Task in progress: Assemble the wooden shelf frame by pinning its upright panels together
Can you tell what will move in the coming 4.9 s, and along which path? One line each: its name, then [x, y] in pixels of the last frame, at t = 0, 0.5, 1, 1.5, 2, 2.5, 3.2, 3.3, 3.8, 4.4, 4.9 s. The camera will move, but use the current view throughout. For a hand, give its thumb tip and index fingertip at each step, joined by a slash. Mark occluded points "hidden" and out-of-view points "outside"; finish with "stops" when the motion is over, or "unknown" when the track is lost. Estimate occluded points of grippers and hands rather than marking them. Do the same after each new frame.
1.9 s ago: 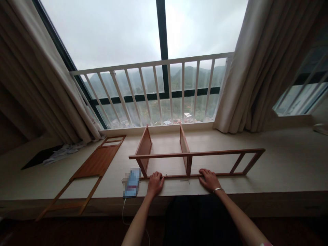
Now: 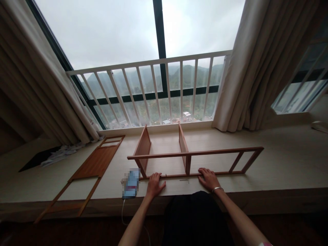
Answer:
small dark screw: [166, 175] [166, 175] [166, 176] [166, 176] [174, 175] [194, 164] [191, 157] [191, 157] stops
left hand: [164, 182]/[163, 175] [164, 179]/[164, 176] [167, 176]/[167, 176] [167, 177]/[168, 176] [175, 176]/[176, 176] [195, 162]/[196, 163] [192, 157]/[193, 158] [191, 157]/[192, 157] [189, 156]/[190, 155] [190, 157]/[190, 157] [191, 157]/[192, 158]

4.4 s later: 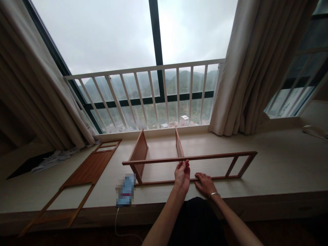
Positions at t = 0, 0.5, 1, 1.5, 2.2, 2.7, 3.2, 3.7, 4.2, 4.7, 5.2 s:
left hand: [185, 162]/[184, 163] [185, 163]/[186, 163] [184, 163]/[186, 164] [184, 163]/[186, 164] [184, 168]/[185, 167] [183, 154]/[184, 149] [184, 149]/[185, 149] [183, 151]/[184, 153] [183, 153]/[184, 153] [182, 153]/[184, 154] [183, 156]/[184, 157]
right hand: [198, 183]/[195, 176] [198, 183]/[195, 176] [197, 181]/[195, 174] [186, 165]/[185, 159] [187, 163]/[186, 160] stops

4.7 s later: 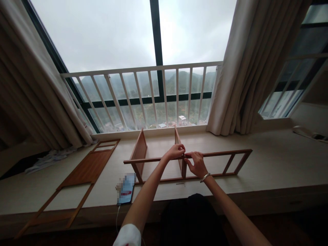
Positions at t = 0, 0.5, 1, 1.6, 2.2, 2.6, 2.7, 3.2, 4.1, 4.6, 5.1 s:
left hand: [183, 151]/[185, 152] [185, 154]/[186, 154] [184, 161]/[186, 155] stops
right hand: [188, 159]/[187, 156] [188, 159]/[187, 156] [187, 159]/[187, 157] [188, 160]/[187, 157] [188, 161]/[187, 158] [191, 160]/[190, 155] [196, 163]/[194, 158] [181, 183]/[179, 183] [182, 187]/[179, 183] [179, 186]/[176, 182] [179, 182]/[174, 182]

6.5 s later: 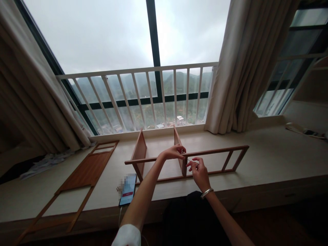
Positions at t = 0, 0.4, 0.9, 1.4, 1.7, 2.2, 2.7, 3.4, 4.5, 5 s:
silver hex key: [192, 162] [189, 160] [189, 160] [187, 160] stops
right hand: [193, 162]/[193, 160] [191, 161]/[190, 160] [191, 161]/[190, 160] [190, 161]/[190, 161] [189, 161]/[190, 162] [187, 160]/[189, 162] [189, 162]/[191, 161] [189, 161]/[187, 167] unknown

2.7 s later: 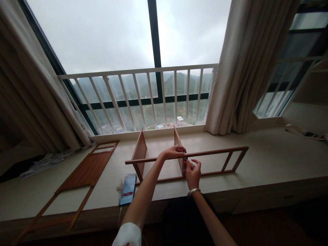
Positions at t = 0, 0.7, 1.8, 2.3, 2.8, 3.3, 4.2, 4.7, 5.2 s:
right hand: [189, 162]/[191, 161] [189, 161]/[187, 167] unknown

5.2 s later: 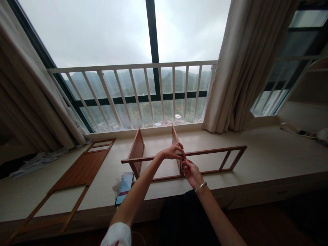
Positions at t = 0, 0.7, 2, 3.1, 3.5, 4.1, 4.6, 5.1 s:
right hand: [186, 160]/[186, 160] [191, 163]/[188, 166] [185, 167]/[184, 167] [191, 164]/[185, 169] [188, 167]/[185, 171] [190, 164]/[188, 169] [188, 168]/[189, 170] [193, 168]/[190, 174]

